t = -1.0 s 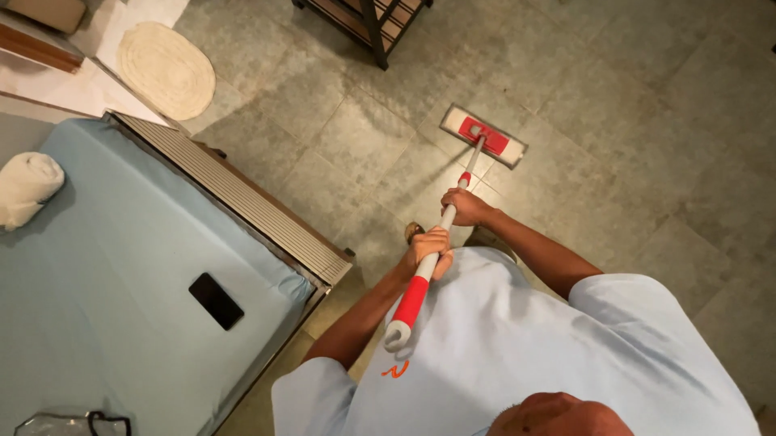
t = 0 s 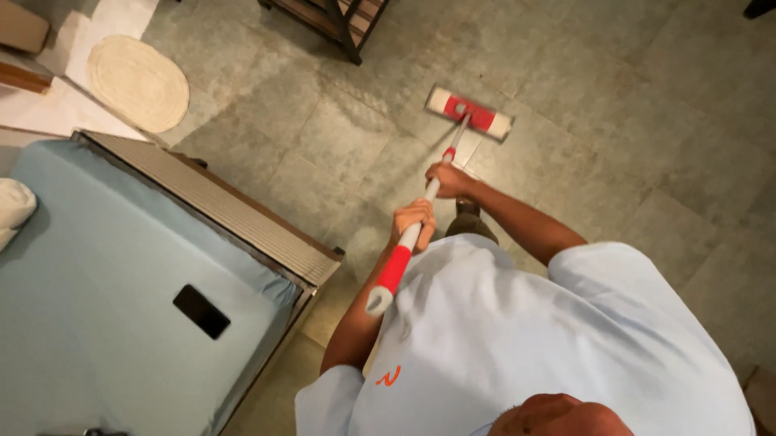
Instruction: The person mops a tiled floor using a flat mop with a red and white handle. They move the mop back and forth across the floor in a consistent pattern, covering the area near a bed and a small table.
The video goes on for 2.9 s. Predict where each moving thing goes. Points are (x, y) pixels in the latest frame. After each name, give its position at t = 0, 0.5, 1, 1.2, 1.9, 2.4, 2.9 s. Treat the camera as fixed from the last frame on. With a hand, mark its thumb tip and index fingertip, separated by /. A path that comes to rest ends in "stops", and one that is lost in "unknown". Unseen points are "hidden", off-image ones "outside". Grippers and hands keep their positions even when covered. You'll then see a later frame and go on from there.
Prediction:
red and white flat mop: (439, 177) (456, 168) (473, 165) (472, 177) (477, 184) (467, 160) (445, 149)
left hand: (438, 214)/(427, 232) (458, 213)/(446, 232) (491, 209)/(480, 230) (495, 226)/(484, 247) (509, 241)/(499, 261) (490, 200)/(482, 219) (451, 188)/(438, 204)
right hand: (427, 191)/(431, 187) (438, 195)/(439, 193) (452, 195)/(452, 191) (455, 205)/(457, 200) (457, 215)/(461, 211) (447, 183)/(448, 179) (432, 171)/(435, 169)

